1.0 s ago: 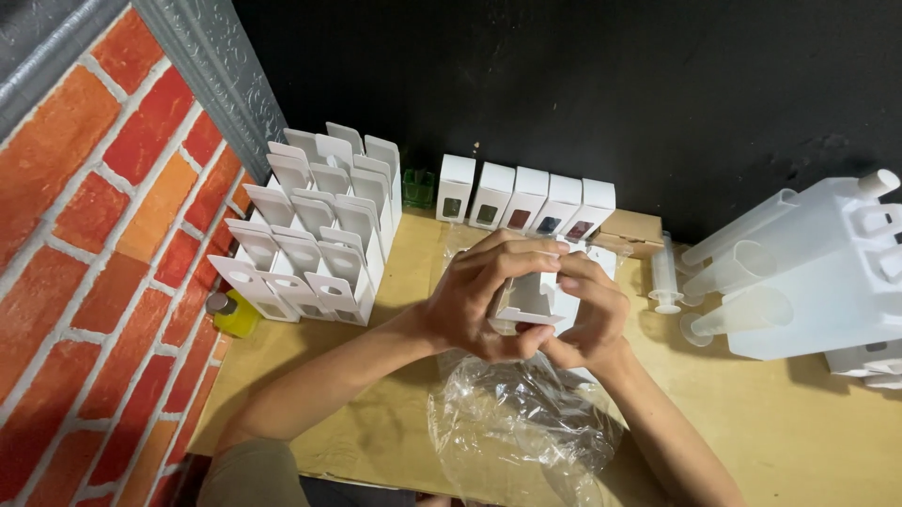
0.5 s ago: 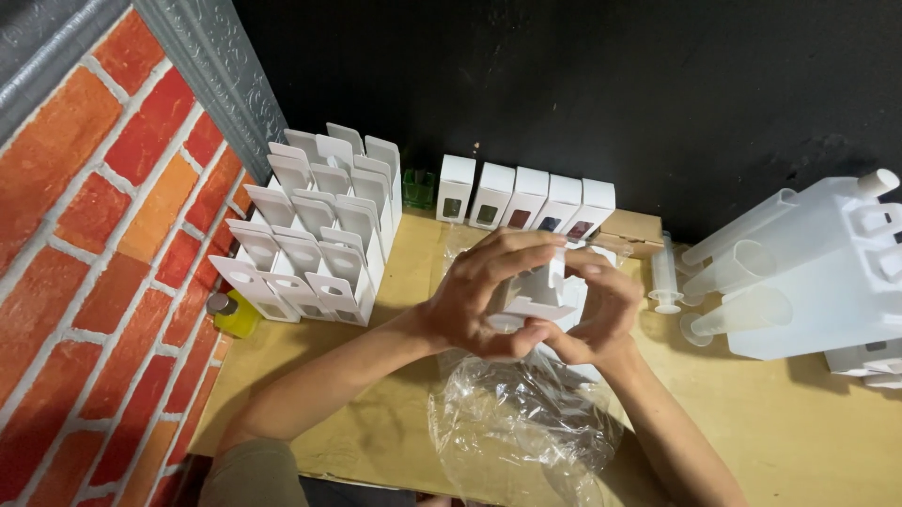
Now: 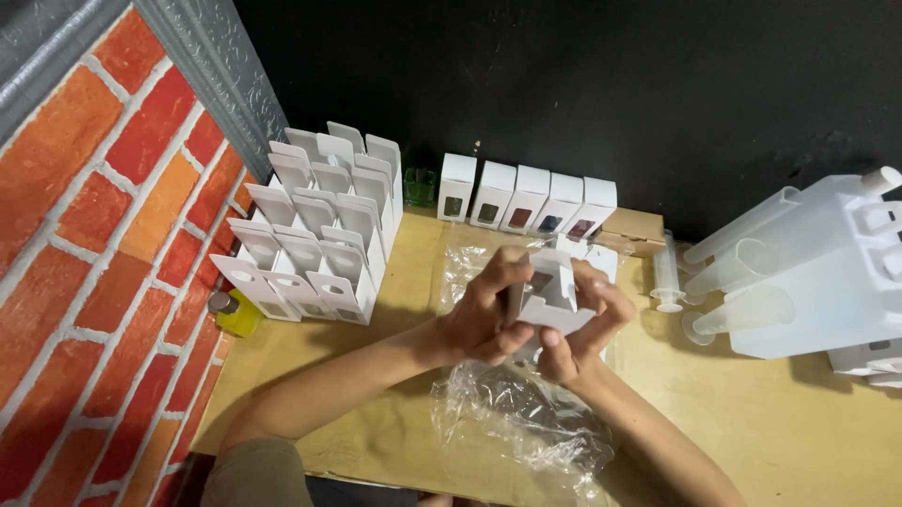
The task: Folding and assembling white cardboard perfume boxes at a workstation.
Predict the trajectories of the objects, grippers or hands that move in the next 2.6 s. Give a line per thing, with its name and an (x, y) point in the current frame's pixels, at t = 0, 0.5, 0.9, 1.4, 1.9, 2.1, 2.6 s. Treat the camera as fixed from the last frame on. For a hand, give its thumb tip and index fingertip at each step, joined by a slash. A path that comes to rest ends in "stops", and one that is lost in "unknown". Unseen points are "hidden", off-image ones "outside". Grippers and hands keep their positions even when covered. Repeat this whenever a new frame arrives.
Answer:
right hand: (550, 336)/(594, 291) (545, 339)/(575, 269) stops

